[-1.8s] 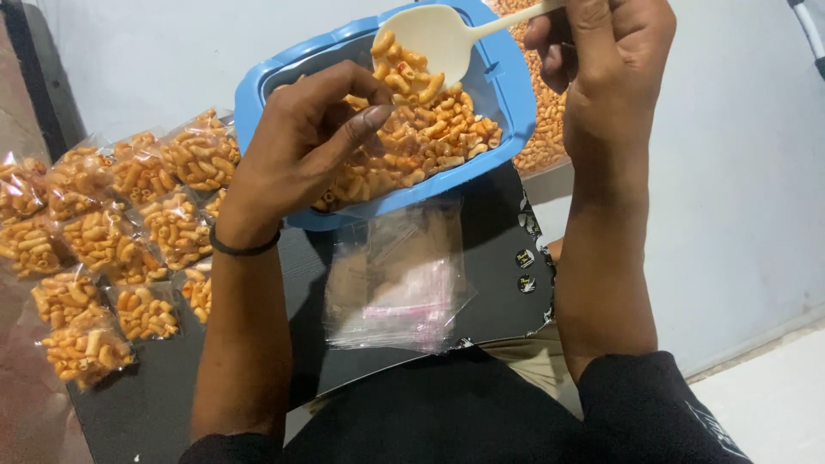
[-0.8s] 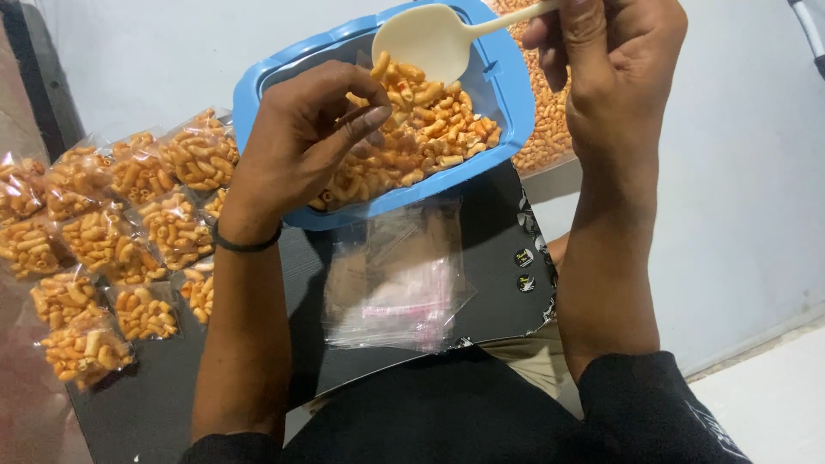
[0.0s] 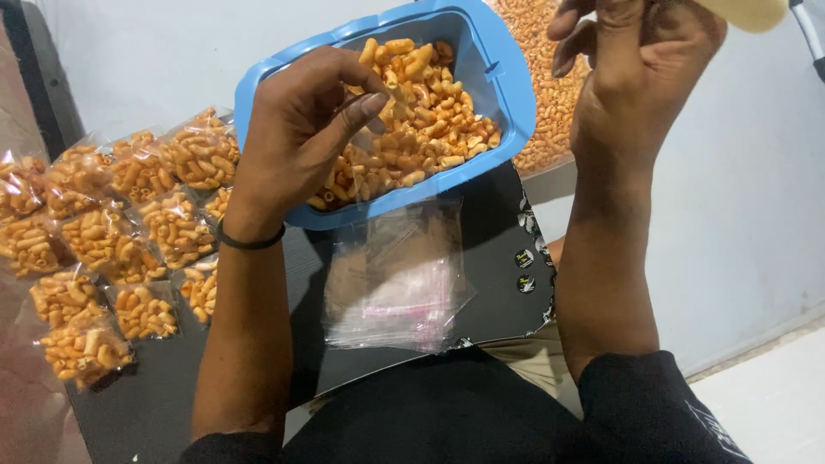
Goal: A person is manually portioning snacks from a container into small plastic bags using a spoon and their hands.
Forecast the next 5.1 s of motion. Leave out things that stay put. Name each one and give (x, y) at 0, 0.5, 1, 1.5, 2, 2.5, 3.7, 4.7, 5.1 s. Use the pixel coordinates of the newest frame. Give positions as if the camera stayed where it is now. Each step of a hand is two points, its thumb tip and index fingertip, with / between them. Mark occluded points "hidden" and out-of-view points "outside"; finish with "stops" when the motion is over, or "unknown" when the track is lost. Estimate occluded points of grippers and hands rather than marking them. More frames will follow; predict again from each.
cream plastic spoon: (715, 5) (710, 7) (689, 6) (661, 5) (635, 5) (565, 4) (668, 4) (508, 22) (553, 9)
small clear plastic bag: (387, 122) (385, 102) (381, 103) (383, 104) (386, 104) (389, 108) (381, 101) (386, 89) (382, 102)
left hand: (384, 104)/(381, 96) (374, 95)/(371, 87) (370, 93)/(369, 84) (378, 95)/(378, 83) (381, 97)/(378, 88) (382, 97)/(379, 89) (369, 92)/(368, 75) (380, 79)/(379, 75) (368, 69)/(365, 67)
right hand: outside outside (612, 1)/(574, 3) outside (596, 1)/(553, 7) (584, 15)/(552, 5) (647, 6)/outside (517, 37)/(503, 23) (593, 14)/(545, 14)

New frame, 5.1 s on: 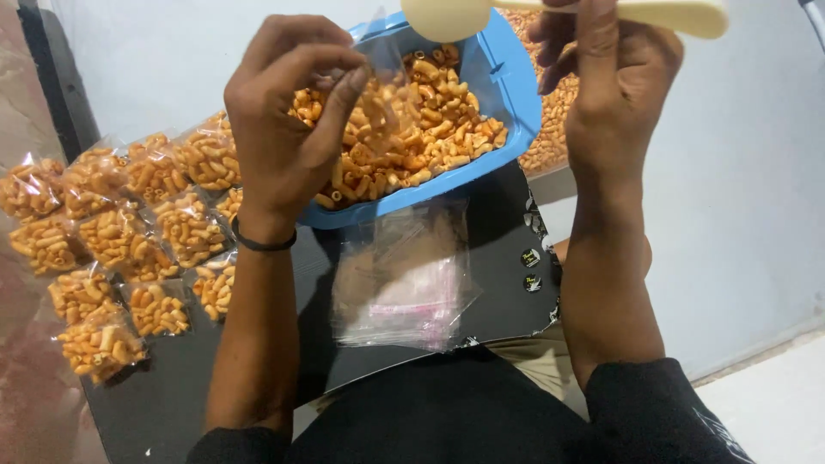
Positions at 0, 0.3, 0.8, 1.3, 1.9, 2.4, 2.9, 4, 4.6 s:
cream plastic spoon: (554, 5) (537, 35) (473, 72) (537, 33) (451, 10) (424, 21) (459, 12) (486, 49) (454, 76)
small clear plastic bag: (383, 101) (358, 95) (343, 113) (352, 119) (373, 111) (368, 111) (344, 94) (290, 96) (290, 91)
left hand: (369, 68)/(365, 66) (334, 62)/(337, 37) (300, 48)/(307, 27) (351, 86)/(324, 1) (410, 145)/outside (412, 140)/outside (404, 93)/(266, 3) (271, 62)/(274, 2) (291, 55)/(293, 36)
right hand: (595, 9)/(547, 11) (577, 15)/(537, 30) (514, 28)/(483, 54) outside/(583, 6) outside outside/(560, 5) outside (513, 15)/(491, 37) (481, 27)/(461, 59)

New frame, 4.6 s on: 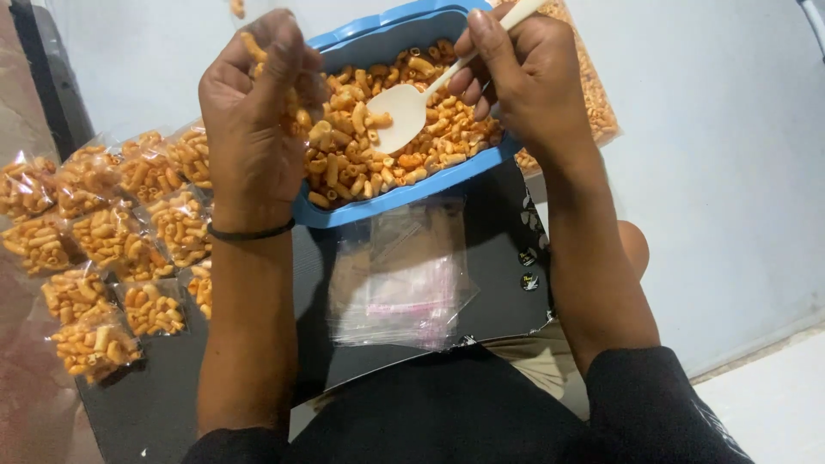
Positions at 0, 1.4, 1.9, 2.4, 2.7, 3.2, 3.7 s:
cream plastic spoon: (451, 72) hidden hidden (448, 17) (476, 26) (433, 62) (468, 41)
small clear plastic bag: (286, 88) (360, 96) (344, 74) (359, 77) (343, 70) (288, 57) (307, 69)
left hand: (287, 51)/(289, 32) (410, 125)/(374, 37) (391, 99)/outside (378, 104)/(371, 43) (346, 71)/(357, 37) (327, 71)/(319, 50) (347, 81)/(338, 34)

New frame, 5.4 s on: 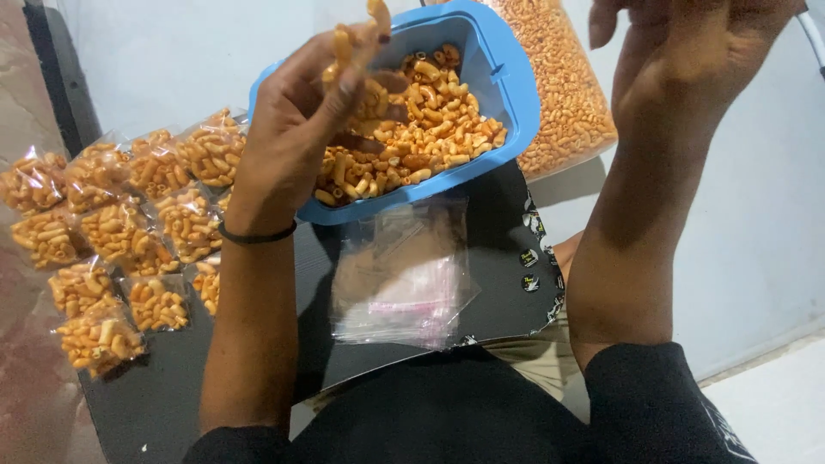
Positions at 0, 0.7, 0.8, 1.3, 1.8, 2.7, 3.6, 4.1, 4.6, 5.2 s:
cream plastic spoon: hidden hidden hidden (722, 17) (498, 43) (513, 105) (418, 119) stops
small clear plastic bag: (361, 71) (352, 62) (344, 62) (355, 79) (354, 85) (326, 78) (354, 103) (325, 92) (360, 85) (337, 99)
left hand: (351, 84)/(376, 40) (318, 61)/(354, 14) (303, 50)/(346, 20) (318, 59)/(348, 1) (315, 60)/(352, 13) (330, 60)/(323, 44) (319, 61)/(380, 85) (268, 53)/(338, 40) (317, 83)/(331, 57) (317, 80)/(323, 72)
right hand: outside outside outside (683, 17)/outside (549, 77)/(525, 64) (543, 96)/(547, 77) (576, 105)/(583, 95) (336, 99)/(335, 45) (380, 9)/(385, 23) (343, 82)/(357, 55)

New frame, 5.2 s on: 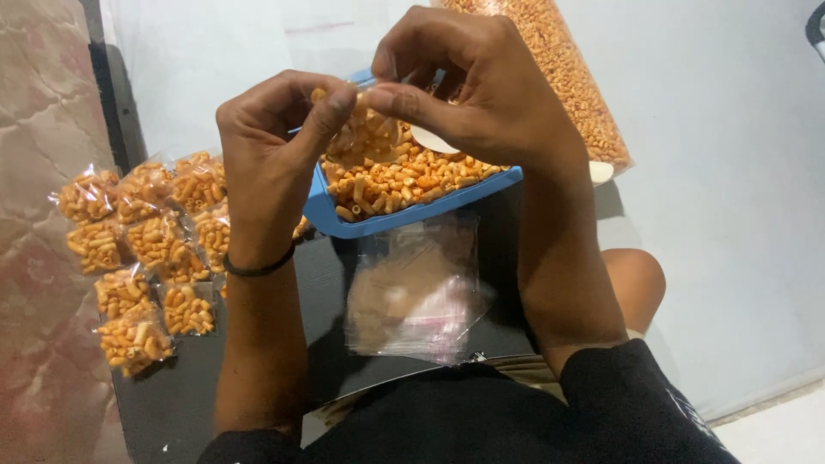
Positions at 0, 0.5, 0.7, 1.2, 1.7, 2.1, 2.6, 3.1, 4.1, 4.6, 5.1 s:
small clear plastic bag: (361, 122) (372, 126) (367, 139) (373, 116) (369, 113) (370, 116) (370, 110) (327, 109) (268, 132) (251, 243) (240, 214)
left hand: (343, 106)/(349, 98) (351, 107)/(350, 98) (356, 106)/(353, 90) (352, 106)/(348, 90) (331, 92)/(331, 70) (331, 92)/(326, 70) (300, 81)/(325, 88) (309, 124)/(293, 84) (92, 163)/(77, 161) (51, 192)/(30, 202) (59, 181)/(84, 183)
right hand: (367, 107)/(381, 82) (376, 95)/(379, 85) (375, 123)/(379, 113) (380, 88)/(377, 76) (378, 90)/(368, 75) (381, 88)/(361, 57) (420, 104)/(367, 94) (382, 111)/(348, 85) (284, 149)/(274, 139) (258, 256)/(252, 257) (236, 209)/(240, 215)

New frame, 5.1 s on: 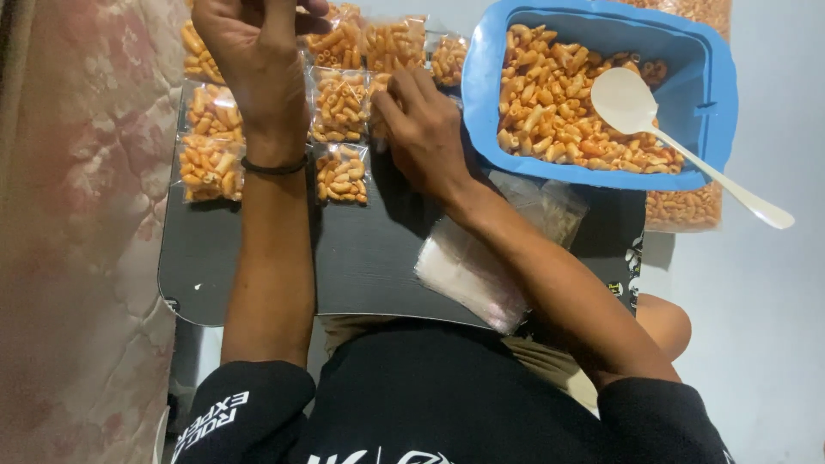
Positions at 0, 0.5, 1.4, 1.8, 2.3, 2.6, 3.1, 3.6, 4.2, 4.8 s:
small clear plastic bag: (387, 106) (408, 116) stops
stack of empty clear bags: (492, 258) (492, 258) (505, 255) (530, 268) (555, 280) (552, 283) (551, 283) (555, 286) (552, 286) (580, 294)
small clear plastic bag: hidden hidden hidden hidden hidden hidden (558, 279) (573, 275) (628, 274) (597, 269)
left hand: outside outside (493, 278)/(483, 221) (504, 294)/(509, 251) (540, 265)/(546, 215) (560, 264)/(562, 212) (551, 247)/(547, 239) (557, 232)/(547, 231) (556, 230)/(541, 208) (599, 222)/(604, 212)
right hand: (381, 98)/(384, 106) (473, 243)/(471, 223) (563, 244)/(584, 235) (566, 251)/(578, 246) (590, 245)/(595, 246) (578, 259)/(595, 229) (594, 251)/(597, 245) (633, 234)/(621, 235) (683, 216)/(687, 201) (648, 216)/(679, 192)

